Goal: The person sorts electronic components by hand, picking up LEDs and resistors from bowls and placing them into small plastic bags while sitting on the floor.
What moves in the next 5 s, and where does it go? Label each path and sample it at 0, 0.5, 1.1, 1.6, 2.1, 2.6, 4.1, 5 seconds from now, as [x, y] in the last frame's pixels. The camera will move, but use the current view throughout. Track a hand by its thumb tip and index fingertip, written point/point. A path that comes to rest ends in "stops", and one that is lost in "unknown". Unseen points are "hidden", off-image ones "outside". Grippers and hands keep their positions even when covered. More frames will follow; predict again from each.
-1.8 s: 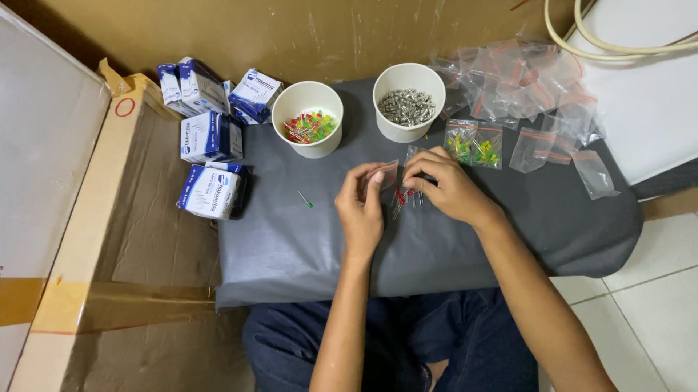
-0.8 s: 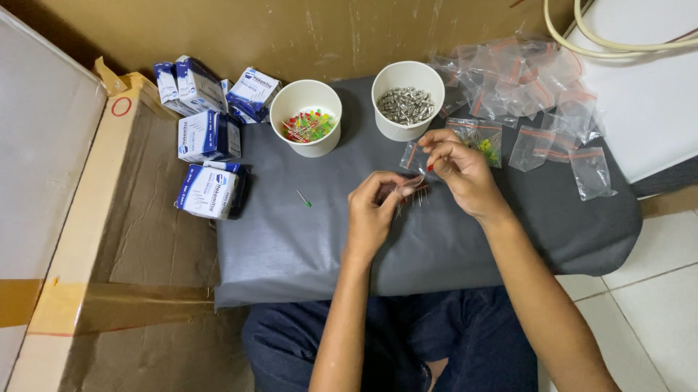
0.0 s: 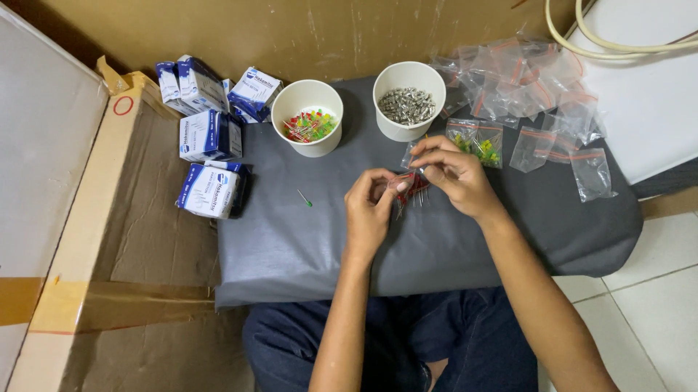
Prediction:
small clear zip bag for red LEDs: [398, 184] [393, 180] [370, 170] [371, 171] [374, 172] [386, 177] [401, 185] [383, 176]
left hand: [404, 185]/[395, 179] [389, 176]/[388, 171] [363, 170]/[362, 163] [365, 171]/[364, 165] [367, 170]/[367, 165] [382, 174]/[383, 168] [401, 181]/[398, 175] [376, 175]/[376, 169]
right hand: [421, 170]/[411, 168] [411, 175]/[408, 164] [406, 190]/[402, 182] [405, 197]/[400, 182] [405, 191]/[407, 187] [422, 164]/[416, 166] [417, 180]/[412, 172] [431, 194]/[422, 175]

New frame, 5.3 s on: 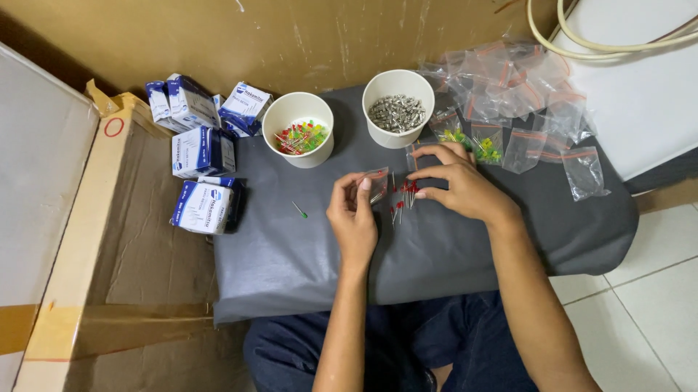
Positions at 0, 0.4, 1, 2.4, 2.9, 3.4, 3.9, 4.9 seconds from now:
small clear zip bag for red LEDs: [376, 183] [377, 182] [391, 192] [389, 189] [376, 183] [374, 182] [379, 182] [400, 193]
red LED: hidden [410, 193] [412, 174] [397, 181] hidden hidden hidden hidden
red LED: hidden hidden [420, 201] [420, 201] [420, 201] [411, 197] [406, 195] [416, 182]
left hand: [367, 180]/[368, 176] [369, 179]/[368, 174] [395, 187]/[389, 185] [386, 186]/[383, 183] [365, 181]/[367, 179] [367, 182]/[369, 181] [373, 181]/[376, 178] [400, 195]/[398, 187]
right hand: [415, 195]/[409, 179] [412, 195]/[412, 189] [415, 169]/[417, 165] [406, 185]/[403, 180] [423, 211]/[421, 194] [413, 200]/[415, 196] [408, 194]/[408, 192] [419, 175]/[419, 175]

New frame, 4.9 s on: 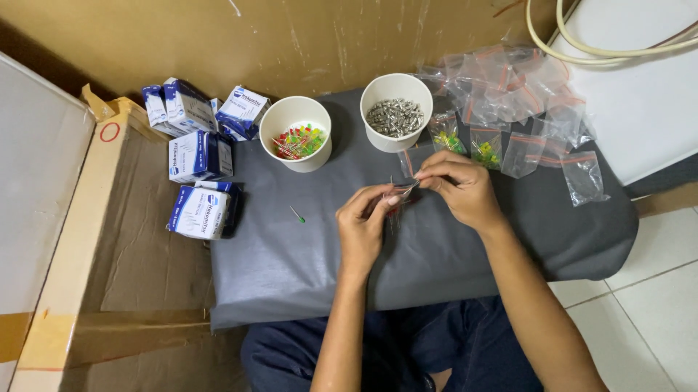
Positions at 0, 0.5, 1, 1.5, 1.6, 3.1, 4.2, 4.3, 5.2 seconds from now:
small clear zip bag for red LEDs: [398, 196] [395, 195] [395, 193] [395, 193] [400, 194] [365, 181] [377, 187] [380, 188] [398, 194]
red LED: hidden hidden hidden hidden hidden [403, 192] [403, 186] [402, 186] [419, 177]
left hand: [398, 198]/[396, 189] [399, 198]/[395, 186] [386, 193]/[390, 175] [393, 195]/[390, 178] [392, 196]/[394, 184] [359, 184]/[359, 174] [375, 187]/[376, 181] [376, 187]/[376, 182] [397, 196]/[396, 189]
right hand: [417, 177]/[418, 177] [409, 180]/[411, 179] [412, 175]/[410, 177] [416, 172]/[413, 174] [416, 173]/[412, 174] [404, 204]/[404, 183] [403, 186]/[407, 180] [404, 186]/[409, 180] [418, 178]/[422, 170]

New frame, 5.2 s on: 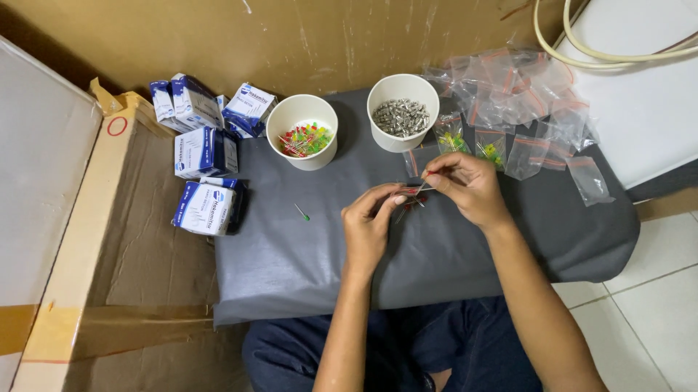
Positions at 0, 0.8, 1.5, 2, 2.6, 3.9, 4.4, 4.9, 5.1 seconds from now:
red LED: [425, 179] [415, 189] [414, 185] [405, 184] [411, 186] hidden hidden hidden hidden
red LED: hidden hidden hidden hidden hidden [426, 177] [432, 176] [417, 187] [410, 189]
right hand: [425, 179]/[428, 172] [421, 182]/[424, 175] [429, 174]/[433, 169] [437, 166]/[437, 161] [423, 182]/[423, 178] [421, 182]/[423, 172] [428, 179]/[434, 170] [415, 192]/[417, 182] [414, 193]/[411, 185]

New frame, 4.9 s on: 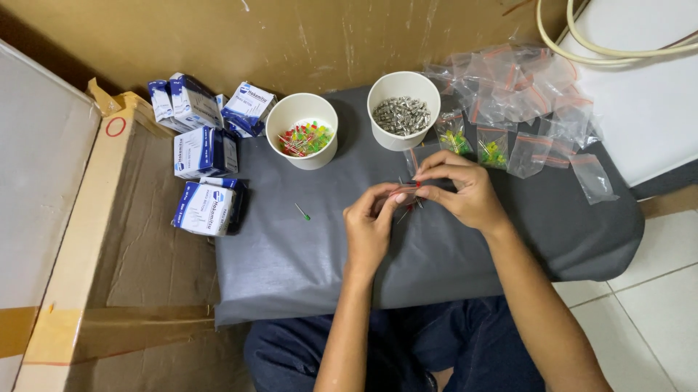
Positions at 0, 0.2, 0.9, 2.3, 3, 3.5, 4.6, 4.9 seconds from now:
small clear zip bag for red LEDs: [405, 194] [402, 194] [400, 192] [388, 184] [380, 183] [395, 190] [402, 194] [401, 192]
red LED: hidden hidden hidden [407, 194] [403, 193] [431, 173] [412, 183] [409, 185]
left hand: [405, 196]/[402, 188] [404, 195]/[401, 187] [395, 193]/[396, 182] [381, 187]/[381, 179] [368, 185]/[369, 176] [391, 190]/[388, 185] [402, 195]/[398, 187] [400, 192]/[396, 183]
right hand: [415, 191]/[417, 181] [413, 192]/[410, 183] [414, 186]/[414, 182] [413, 182]/[409, 175] [409, 192]/[410, 183] [427, 174]/[429, 163] [417, 184]/[415, 179] [417, 184]/[413, 174]

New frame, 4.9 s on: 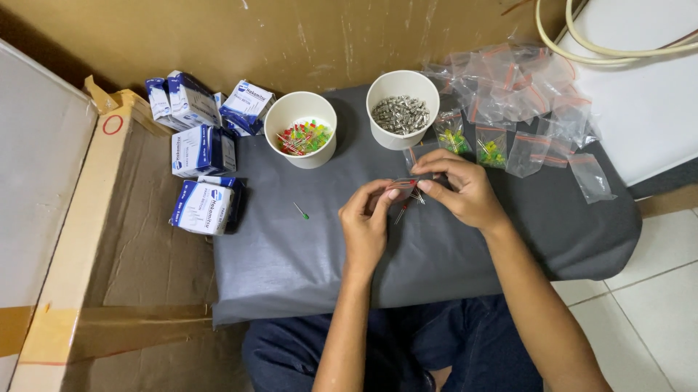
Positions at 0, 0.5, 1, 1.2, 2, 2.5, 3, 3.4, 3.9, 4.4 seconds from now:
small clear zip bag for red LEDs: [400, 191] [399, 190] [373, 177] [378, 179] [399, 191] [405, 191] [393, 187] [372, 179] [371, 179] [394, 188]
red LED: hidden hidden [404, 193] [403, 194] [422, 172] [422, 176] hidden hidden hidden hidden
red LED: [402, 210] [402, 210] [402, 210] [402, 210] [402, 210] [402, 210] [402, 210] [402, 210] [401, 201] [426, 168]
left hand: [400, 191]/[395, 182] [398, 192]/[401, 185] [373, 182]/[374, 173] [378, 182]/[379, 175] [399, 193]/[397, 190] [404, 196]/[402, 189] [395, 188]/[395, 184] [370, 181]/[371, 176] [368, 182]/[370, 177] [395, 190]/[396, 187]
right hand: [417, 183]/[412, 172] [416, 183]/[415, 179] [403, 201]/[401, 186] [403, 196]/[400, 188] [429, 166]/[421, 166] [425, 171]/[418, 171] [420, 171]/[415, 161] [404, 192]/[402, 183] [405, 196]/[406, 196] [429, 162]/[427, 165]

